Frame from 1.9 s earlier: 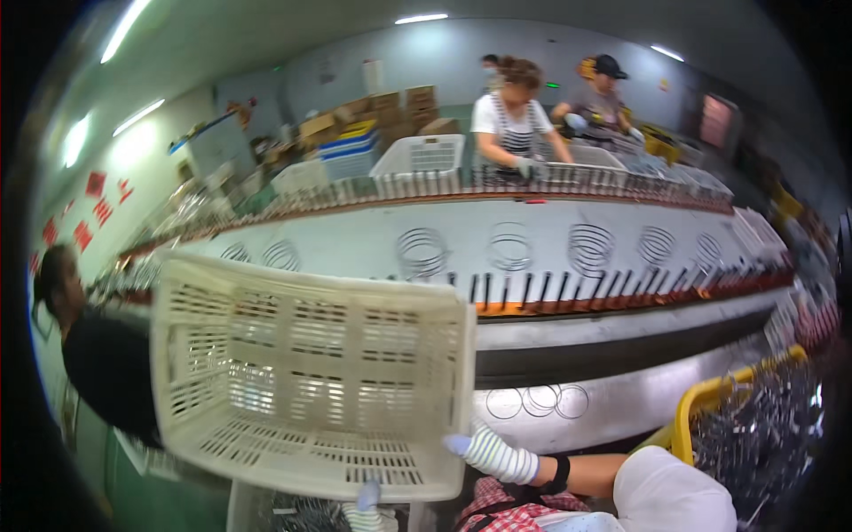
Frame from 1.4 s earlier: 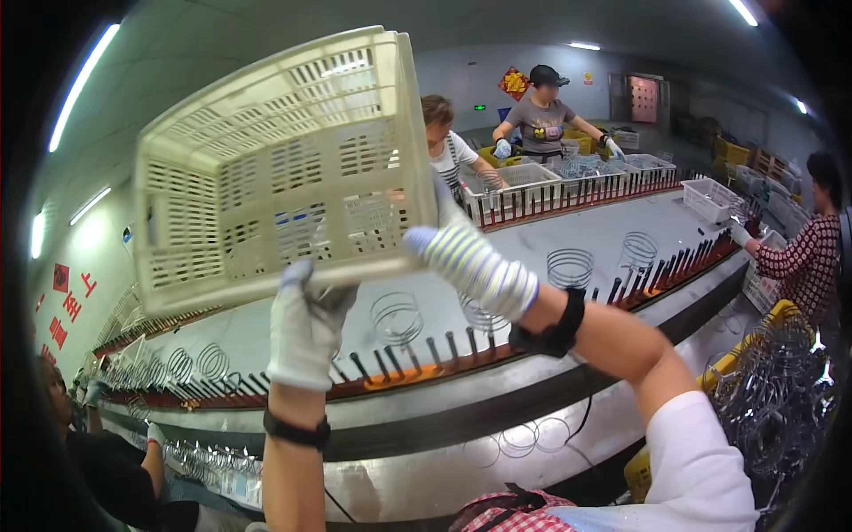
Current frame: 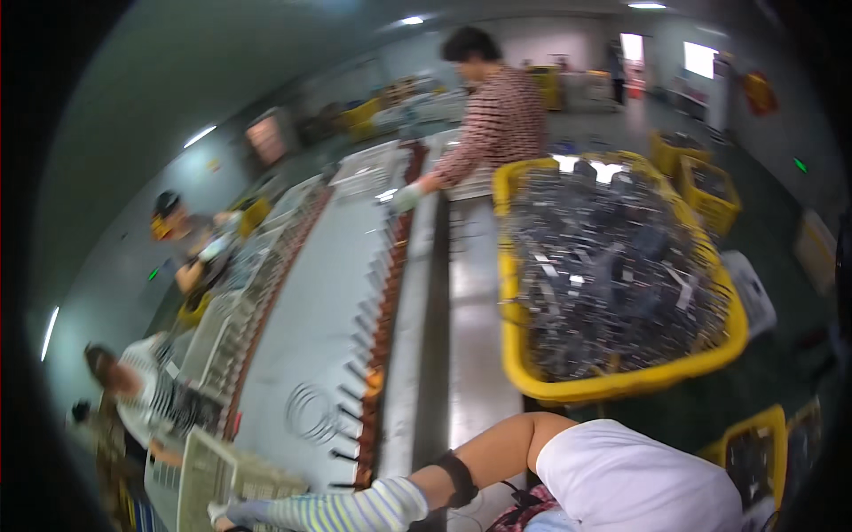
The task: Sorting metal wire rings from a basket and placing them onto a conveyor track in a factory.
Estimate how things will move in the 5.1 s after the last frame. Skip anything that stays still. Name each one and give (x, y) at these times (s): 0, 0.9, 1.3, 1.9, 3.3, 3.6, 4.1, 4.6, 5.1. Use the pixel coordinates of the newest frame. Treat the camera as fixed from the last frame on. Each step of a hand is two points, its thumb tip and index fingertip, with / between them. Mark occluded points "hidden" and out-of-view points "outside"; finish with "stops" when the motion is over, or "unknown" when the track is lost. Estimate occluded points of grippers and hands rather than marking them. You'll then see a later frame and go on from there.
wire ring cage with stem: hidden hidden (711, 231) (731, 279) (276, 501) outside outside outside hidden
wire ring cage with stem: hidden hidden hidden hidden hidden (577, 286) (445, 414) (479, 397) (469, 340)
left hand: (199, 474)/(204, 464) (495, 454)/(495, 427) (592, 397)/(583, 379) (686, 398)/(686, 362) (325, 490)/(326, 493) (321, 514)/(319, 515) (369, 529)/(356, 527) (468, 461)/(456, 446) (466, 416)/(443, 393)
right hand: outside (752, 221)/(751, 214) (717, 211)/(712, 218) (766, 293)/(762, 291) (684, 197)/(677, 177) (663, 259)/(653, 241) (504, 401)/(501, 395) (514, 395)/(509, 375) (485, 418)/(467, 401)

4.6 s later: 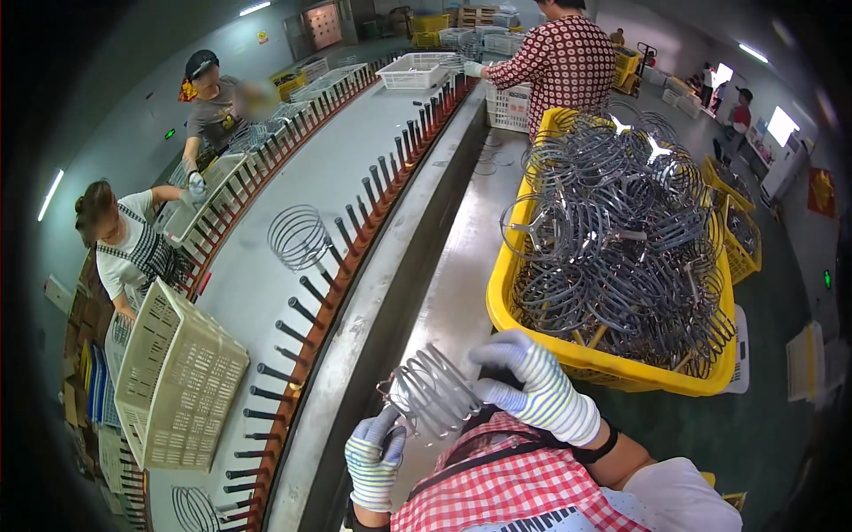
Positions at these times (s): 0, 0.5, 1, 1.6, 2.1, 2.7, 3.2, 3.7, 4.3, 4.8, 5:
wire ring cage with stem: (433, 390) (448, 306) (489, 288) (520, 272) (439, 308) (241, 290) (227, 343) (332, 295) hidden hidden hidden
left hand: (400, 432)/(393, 411) (415, 383)/(397, 350) (461, 368)/(417, 323) (464, 360)/(432, 338) (462, 383)/(453, 354) (283, 316)/(276, 314) (271, 349)/(265, 352) (489, 439)/(486, 423) (499, 389)/(497, 378) (544, 392)/(543, 368) (564, 386)/(568, 361)
right hand: (478, 390)/(481, 364) (434, 401)/(421, 371) (463, 364)/(441, 368) (487, 354)/(464, 364) (450, 375)/(442, 342) (576, 369)/(564, 358) (573, 427)/(541, 422) (611, 382)/(590, 395) (730, 209)/(728, 205) (698, 187)/(697, 184) (719, 176)/(718, 175)

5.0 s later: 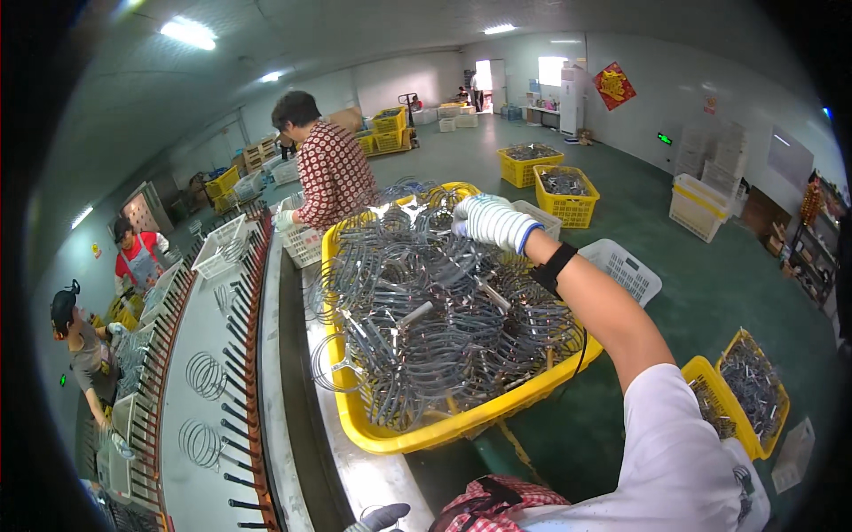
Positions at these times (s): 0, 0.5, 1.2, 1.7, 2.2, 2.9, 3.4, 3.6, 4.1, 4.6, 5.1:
wire ring cage with stem: (446, 253) (364, 352) outside outside (237, 485) (217, 507) hidden hidden hidden hidden hidden
wire ring cage with stem: hidden hidden hidden (374, 228) (362, 192) (481, 392) (383, 500) (367, 505) (301, 490) (312, 500) (302, 522)
wire ring cage with stem: hidden hidden hidden hidden hidden hidden hidden hidden hidden (537, 310) (570, 280)
left hand: outside/(403, 509) (421, 434)/(418, 411) outside outside (273, 496)/(264, 485) (247, 511)/(245, 512) outside/(345, 519) outside outside outside outside/(353, 528)
right hand: (461, 228)/(464, 222) (391, 299)/(392, 297) (360, 228)/(364, 216) (385, 212)/(388, 199) (394, 170)/(408, 159) (515, 350)/(521, 352) (413, 462)/(416, 455) (401, 469)/(407, 463) (533, 331)/(533, 321) (555, 305)/(561, 301) (603, 261)/(599, 261)

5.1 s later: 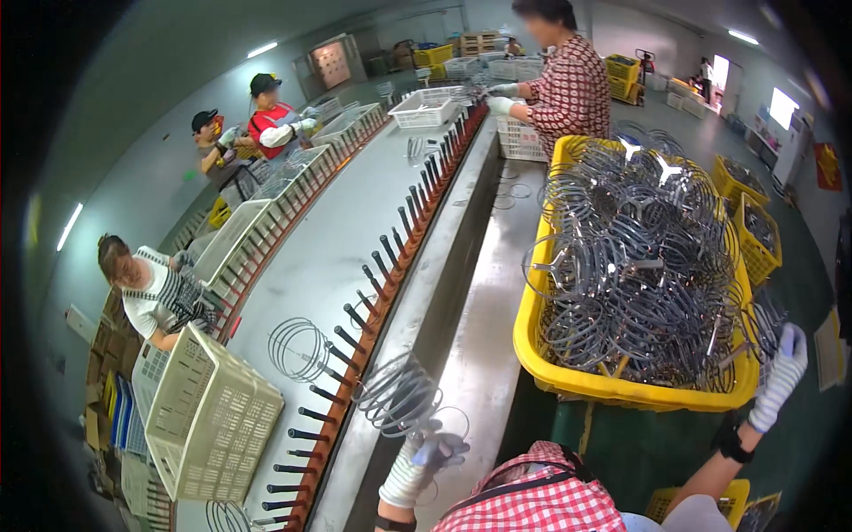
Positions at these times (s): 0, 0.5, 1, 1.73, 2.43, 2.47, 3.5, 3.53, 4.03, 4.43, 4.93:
wire ring cage with stem: (397, 394) (303, 322) (330, 282) (283, 327) (258, 387) (256, 393) (246, 419) (248, 420) (237, 450) outside outside
wire ring cage with stem: (759, 326) (728, 365) (673, 373) (666, 357) (615, 355) (611, 354) (541, 376) (541, 376) (505, 369) (426, 406) (381, 437)
left hand: (434, 433)/(440, 427) (334, 329)/(330, 320) (359, 291)/(361, 286) (327, 339)/(326, 343) (306, 392)/(304, 401) (308, 395)/(304, 403) (301, 402)/(282, 400) (300, 405)/(281, 406) (300, 446)/(294, 450) outside outside
right hand: (789, 329)/(784, 326) (786, 372)/(778, 372) (735, 369)/(728, 378) (723, 354)/(716, 361) (661, 354)/(655, 359) (659, 354)/(653, 358) (572, 379)/(573, 380) (573, 378)/(573, 380) (525, 355)/(526, 359) (422, 400)/(432, 401) (351, 452)/(366, 450)

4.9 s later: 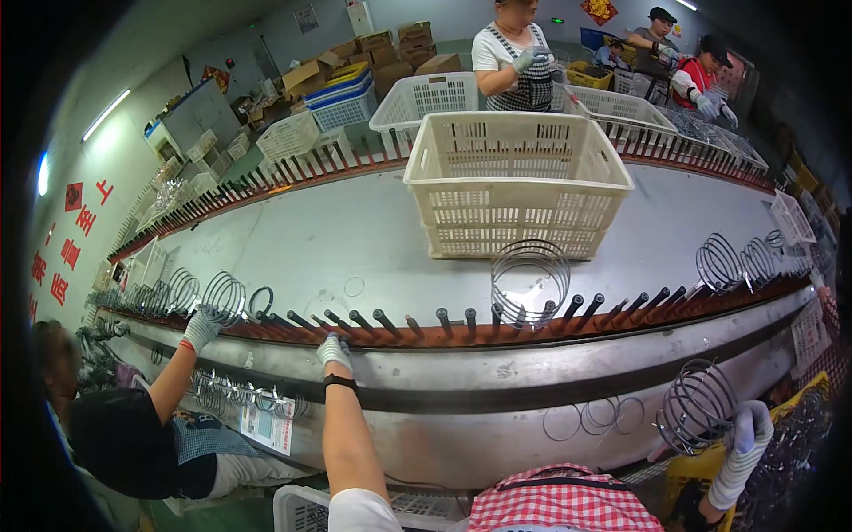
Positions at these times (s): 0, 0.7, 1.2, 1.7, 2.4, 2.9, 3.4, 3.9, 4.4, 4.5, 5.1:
wire ring cage with stem: (696, 406) (684, 422) (702, 422) (802, 397) (751, 278) (759, 298) (804, 323) (804, 323) hidden hidden hidden
left hand: (337, 328)/(338, 334) (444, 432)/(443, 441) (556, 435)/(554, 429) (661, 456)/(660, 448) (667, 272)/(654, 265) (639, 308)/(621, 286) (605, 423)/(596, 419) (655, 436)/(651, 430) (713, 444)/(711, 438) (726, 443)/(726, 438) (727, 492)/(739, 476)
right hand: (748, 411)/(741, 417) (723, 431)/(717, 432) (707, 430)/(702, 428) (735, 417)/(726, 409) (754, 471)/(757, 465) (704, 439)/(703, 432) (769, 454)/(776, 442) unknown

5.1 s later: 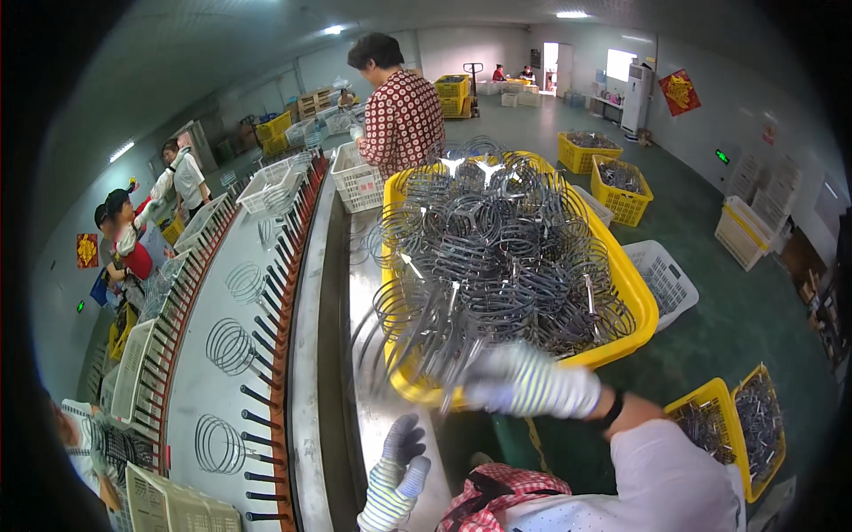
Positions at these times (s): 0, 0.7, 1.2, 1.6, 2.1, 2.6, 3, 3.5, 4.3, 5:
wire ring cage with stem: (413, 343) outside outside hidden outside outside outside (297, 530) outside hidden
wire ring cage with stem: hidden hidden (494, 307) (511, 282) (436, 341) (351, 457) (342, 456) (426, 418) (378, 406) (350, 480)
left hand: (426, 456)/(415, 425) outside outside outside outside (374, 517)/(373, 504) (359, 522)/(365, 509) (354, 484)/(352, 474) outside (416, 496)/(403, 480)
right hand: (477, 396)/(463, 384) (481, 290)/(488, 282) (497, 277)/(507, 274) (527, 238)/(527, 240) (469, 312)/(473, 313) (349, 460)/(348, 452) (389, 495)/(373, 473) (407, 446)/(379, 454) (421, 451)/(412, 451) (423, 497)/(410, 503)

